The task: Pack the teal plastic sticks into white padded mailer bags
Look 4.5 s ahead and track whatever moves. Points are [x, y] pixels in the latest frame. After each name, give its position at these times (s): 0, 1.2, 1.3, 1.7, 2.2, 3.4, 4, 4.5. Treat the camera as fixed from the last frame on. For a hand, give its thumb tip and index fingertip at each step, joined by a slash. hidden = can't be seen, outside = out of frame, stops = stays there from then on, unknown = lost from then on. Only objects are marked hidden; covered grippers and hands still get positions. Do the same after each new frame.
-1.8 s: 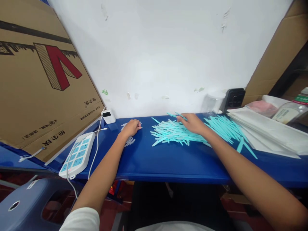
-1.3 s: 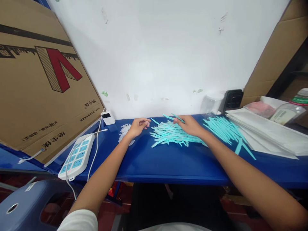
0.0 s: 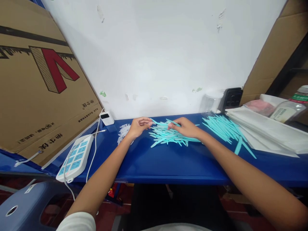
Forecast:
small bunch of teal plastic sticks: [174, 123] [174, 122] [174, 122] [173, 124] [173, 125] [176, 119] [172, 123] [169, 126]
small clear plastic cap: [151, 123] [152, 123] [152, 123] [154, 126] [156, 127] hidden hidden hidden
left hand: [153, 124]/[152, 121] [154, 124]/[153, 122] [154, 124]/[153, 122] [156, 127]/[155, 124] [158, 128]/[157, 125] [136, 129]/[139, 127] [152, 122]/[151, 121] [156, 124]/[155, 123]
right hand: [168, 125]/[169, 131] [169, 124]/[170, 130] [169, 123]/[170, 130] [167, 126]/[168, 132] [169, 126]/[170, 132] [175, 121]/[177, 123] [172, 124]/[167, 125] [168, 128]/[165, 127]

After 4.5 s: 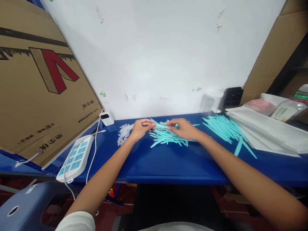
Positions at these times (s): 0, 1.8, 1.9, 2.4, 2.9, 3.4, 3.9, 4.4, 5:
bunch of teal plastic sticks: hidden hidden hidden [210, 124] [206, 117] [181, 114] [180, 114] [176, 117] [170, 122]
small clear plastic cap: hidden hidden hidden hidden hidden hidden [138, 125] [142, 128] [156, 124]
left hand: [156, 125]/[155, 124] [140, 126]/[139, 126] [140, 125]/[139, 126] [141, 127]/[140, 127] [143, 126]/[142, 126] [145, 125]/[145, 125] [138, 125]/[137, 125] [145, 128]/[141, 130] [154, 122]/[155, 125]
right hand: [168, 128]/[165, 128] [208, 130]/[214, 125] [208, 130]/[214, 127] [200, 130]/[203, 129] [198, 118]/[201, 121] [178, 116]/[183, 121] [177, 115]/[183, 122] [175, 118]/[181, 124] [170, 126]/[175, 130]

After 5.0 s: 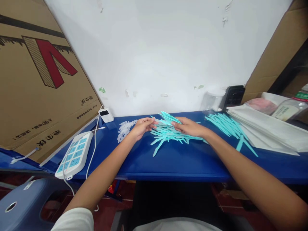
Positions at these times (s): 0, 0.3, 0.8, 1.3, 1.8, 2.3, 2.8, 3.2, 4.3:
bunch of teal plastic sticks: [172, 119] [171, 120] [169, 121] [182, 109] [177, 114] [176, 116] [176, 117] stops
left hand: [155, 118]/[155, 122] [155, 118]/[154, 123] [162, 122]/[158, 126] [157, 120]/[155, 123] [137, 120]/[137, 118] [139, 123]/[139, 123] [154, 120]/[153, 121] [155, 121]/[155, 122] [156, 121]/[156, 122]
right hand: [171, 123]/[176, 128] [170, 123]/[175, 128] [168, 125]/[170, 128] [182, 114]/[181, 117] [176, 116]/[181, 120] [174, 119]/[181, 123] [173, 120]/[178, 123] [174, 121]/[181, 126] [174, 121]/[181, 125]

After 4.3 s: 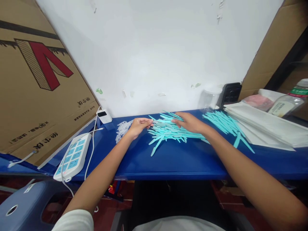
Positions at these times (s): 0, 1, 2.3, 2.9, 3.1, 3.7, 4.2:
bunch of teal plastic sticks: [173, 118] [177, 114] [178, 112] [176, 113] [174, 115] [173, 119] [172, 120]
small clear plastic cap: hidden hidden hidden [143, 125] [149, 121] [151, 121] [153, 122]
left hand: [153, 121]/[153, 122] [152, 121]/[152, 120] [138, 121]/[139, 123] [145, 126]/[142, 127] [151, 122]/[150, 122] [153, 122]/[152, 120] [155, 124]/[154, 121]
right hand: [171, 121]/[178, 124] [176, 117]/[180, 119] [176, 114]/[177, 117] [175, 116]/[174, 120] [173, 119]/[178, 126] [171, 123]/[176, 129] [169, 127]/[175, 132]

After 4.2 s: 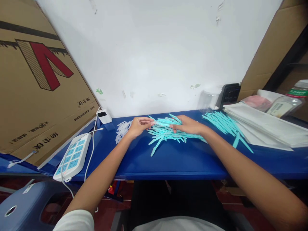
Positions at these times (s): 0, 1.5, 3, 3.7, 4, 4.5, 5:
bunch of teal plastic sticks: [172, 121] [178, 112] [172, 119] [181, 110] [180, 112] [179, 115] [178, 116]
small clear plastic cap: hidden hidden hidden hidden hidden [146, 121] [153, 124]
left hand: [155, 124]/[154, 122] [132, 138]/[131, 135] [157, 125]/[156, 126] [129, 131]/[126, 129] [129, 135]/[125, 133] [147, 122]/[146, 123] [154, 125]/[154, 125]
right hand: [169, 127]/[175, 132] [176, 114]/[179, 116] [166, 124]/[175, 127] [181, 112]/[178, 115] [179, 114]/[177, 117] [172, 117]/[177, 123] [170, 120]/[172, 123]

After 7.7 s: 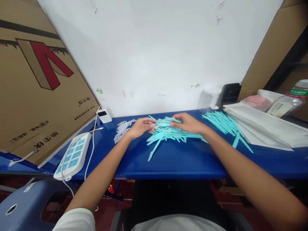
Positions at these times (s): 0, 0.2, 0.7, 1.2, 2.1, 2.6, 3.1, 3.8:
bunch of teal plastic sticks: [176, 120] [176, 119] [176, 118] [176, 120] [174, 122] [183, 112] [179, 113] [176, 114]
small clear plastic cap: [154, 124] [153, 123] [154, 123] [154, 124] [159, 127] hidden hidden hidden
left hand: [156, 126]/[156, 123] [155, 126]/[155, 121] [156, 126]/[154, 123] [156, 126]/[155, 124] [161, 130]/[161, 128] [151, 121]/[152, 120] unknown
right hand: [170, 125]/[174, 126] [171, 124]/[171, 124] [170, 122]/[175, 127] [170, 124]/[176, 130] [167, 126]/[171, 131] [176, 115]/[178, 116] [178, 115]/[181, 121] [176, 116]/[179, 121]

